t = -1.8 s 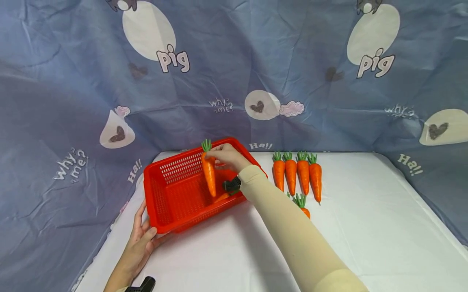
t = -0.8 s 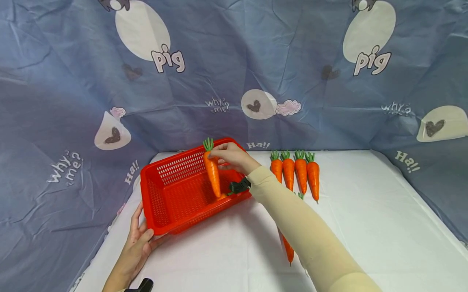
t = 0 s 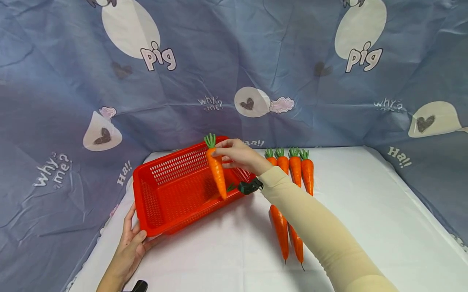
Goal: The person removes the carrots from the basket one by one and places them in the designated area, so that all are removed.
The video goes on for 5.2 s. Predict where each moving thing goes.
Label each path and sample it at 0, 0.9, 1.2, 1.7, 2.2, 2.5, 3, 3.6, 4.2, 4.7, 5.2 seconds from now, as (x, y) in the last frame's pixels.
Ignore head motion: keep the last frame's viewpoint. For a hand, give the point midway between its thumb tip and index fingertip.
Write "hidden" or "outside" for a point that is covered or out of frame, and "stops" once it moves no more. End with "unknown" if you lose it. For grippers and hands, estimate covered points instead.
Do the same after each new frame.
orange carrot with green top: (216, 170) (233, 173) (239, 174) (252, 179) (265, 184) (271, 189) (281, 194) (292, 200) (304, 207) (312, 215) (315, 224)
right hand: (209, 151) (225, 154) (230, 155) (244, 159) (257, 164) (264, 168) (274, 174) (285, 180) (296, 186) (304, 194) (307, 202)

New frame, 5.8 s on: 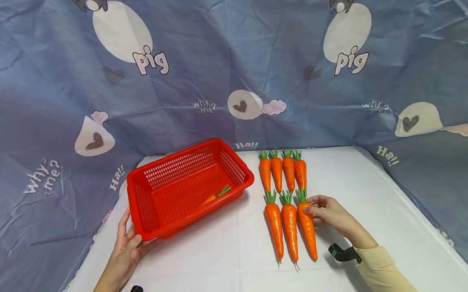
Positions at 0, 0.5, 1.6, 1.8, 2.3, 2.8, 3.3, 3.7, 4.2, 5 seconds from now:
orange carrot with green top: (307, 225) (304, 224) (302, 224) (302, 225) (299, 231) stops
right hand: (300, 207) (298, 208) (298, 206) (299, 206) (303, 200) (290, 186) (269, 178) (244, 172) (215, 175) (203, 183)

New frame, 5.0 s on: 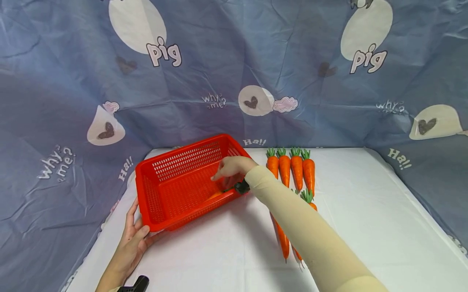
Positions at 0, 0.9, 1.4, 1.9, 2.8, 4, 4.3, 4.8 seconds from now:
orange carrot with green top: (215, 196) (193, 192) (188, 190) (192, 191) (192, 190) (190, 181) (190, 179) (192, 173)
right hand: (211, 179) (200, 181) (192, 178) (189, 181) (188, 185) (184, 170) (185, 168) (188, 165)

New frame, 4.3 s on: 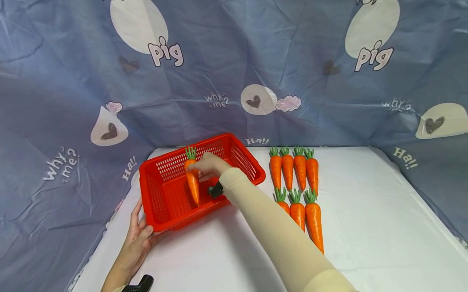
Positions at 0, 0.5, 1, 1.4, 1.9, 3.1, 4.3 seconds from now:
orange carrot with green top: (193, 178) (195, 173) (201, 169) (208, 166) (224, 167) (253, 172) (294, 185)
right hand: (188, 168) (191, 165) (194, 161) (199, 156) (216, 155) (246, 160) (288, 172)

